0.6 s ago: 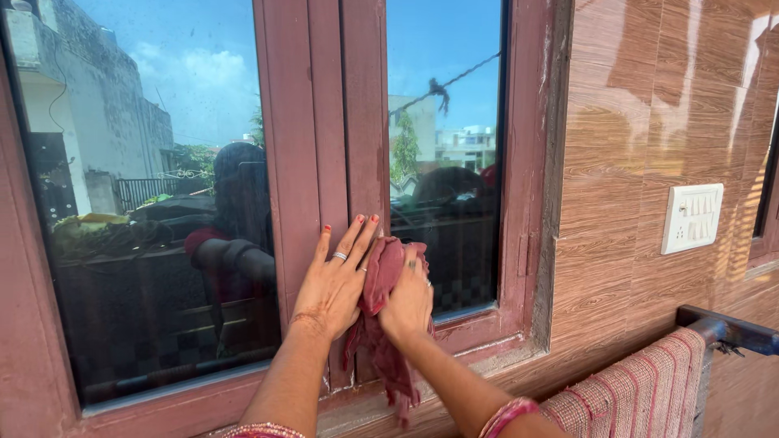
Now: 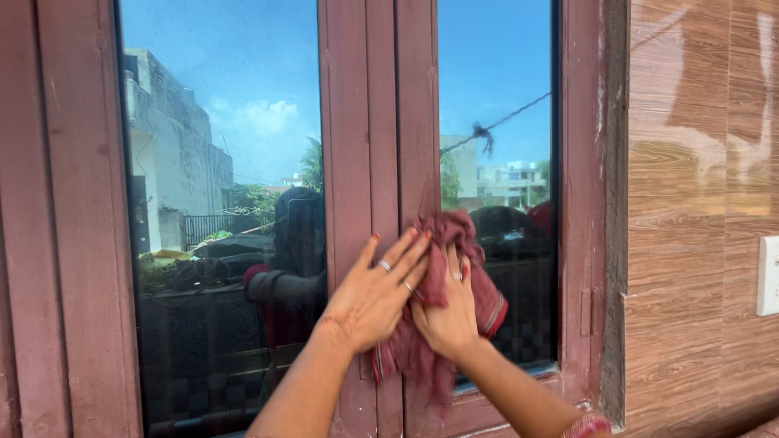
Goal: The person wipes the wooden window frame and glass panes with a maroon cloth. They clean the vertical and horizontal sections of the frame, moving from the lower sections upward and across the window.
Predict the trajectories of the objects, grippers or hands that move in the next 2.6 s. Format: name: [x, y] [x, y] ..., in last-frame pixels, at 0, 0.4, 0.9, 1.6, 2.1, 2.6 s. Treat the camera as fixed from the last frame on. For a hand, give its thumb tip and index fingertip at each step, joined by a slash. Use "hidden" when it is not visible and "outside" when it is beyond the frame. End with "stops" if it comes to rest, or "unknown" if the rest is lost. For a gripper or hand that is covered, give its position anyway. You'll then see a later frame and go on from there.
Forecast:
maroon cloth: [441, 298] [437, 229] [423, 317] [431, 252] [477, 258] [490, 247]
left hand: [395, 299]/[422, 250] [390, 242]/[402, 189] [369, 346]/[396, 282] [407, 284]/[405, 224] [432, 290]/[438, 222] [447, 294]/[446, 232]
right hand: [414, 294]/[429, 236] [394, 222]/[414, 170] [394, 314]/[408, 263] [402, 239]/[413, 193] [440, 242]/[454, 197] [448, 242]/[466, 197]

